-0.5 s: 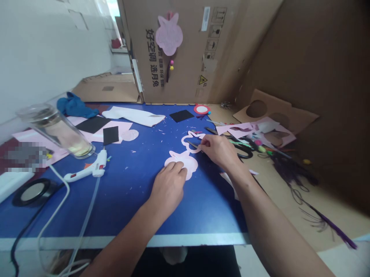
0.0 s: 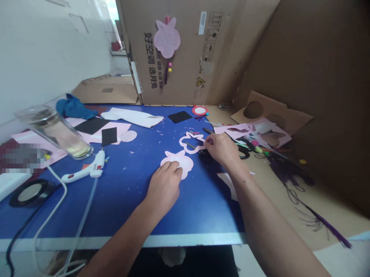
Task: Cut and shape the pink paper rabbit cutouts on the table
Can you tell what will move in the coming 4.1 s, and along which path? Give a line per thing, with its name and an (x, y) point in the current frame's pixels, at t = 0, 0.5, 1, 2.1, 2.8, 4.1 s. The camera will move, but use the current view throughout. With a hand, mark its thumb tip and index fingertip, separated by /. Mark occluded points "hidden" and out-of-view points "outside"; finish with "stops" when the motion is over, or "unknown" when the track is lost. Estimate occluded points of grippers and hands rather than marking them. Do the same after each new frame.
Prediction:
pink paper rabbit outline frame: (192, 142) (192, 142) (192, 143) (197, 126) (190, 130) (179, 165)
left hand: (172, 177)/(181, 177) (172, 177)/(181, 178) (172, 177)/(181, 177) (173, 176)/(182, 176) (172, 176)/(182, 175) (162, 163)/(165, 155)
right hand: (207, 144)/(206, 144) (203, 143)/(206, 142) (203, 140)/(204, 140) (204, 125)/(208, 126) (200, 129)/(204, 129) (183, 156)/(189, 158)

